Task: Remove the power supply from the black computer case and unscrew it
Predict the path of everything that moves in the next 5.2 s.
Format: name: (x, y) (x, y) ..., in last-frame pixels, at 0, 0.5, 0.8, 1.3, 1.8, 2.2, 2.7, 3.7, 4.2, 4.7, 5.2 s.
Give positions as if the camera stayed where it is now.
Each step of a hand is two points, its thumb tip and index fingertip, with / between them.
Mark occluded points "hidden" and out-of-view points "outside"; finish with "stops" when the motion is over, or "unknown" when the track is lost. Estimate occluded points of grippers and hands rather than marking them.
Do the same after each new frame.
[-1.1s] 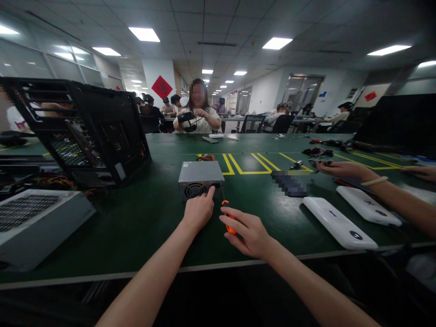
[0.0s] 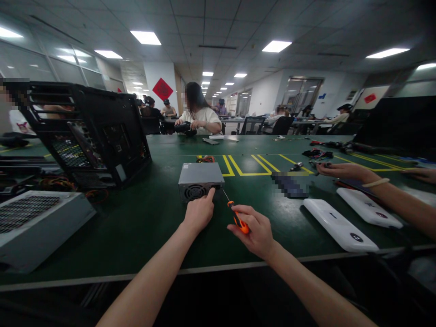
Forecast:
right hand: (231, 229)/(234, 218) (233, 223)/(229, 214) (230, 227)/(227, 220) (233, 222)/(231, 216) (234, 222)/(231, 216) (235, 220)/(233, 217) (233, 225)/(228, 220) (229, 235)/(225, 220) (229, 234)/(224, 220) (230, 235)/(224, 221) (228, 235)/(227, 222)

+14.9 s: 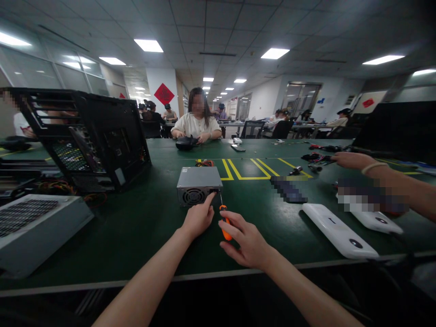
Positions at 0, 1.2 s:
right hand: (224, 243)/(220, 226) (228, 219)/(228, 216)

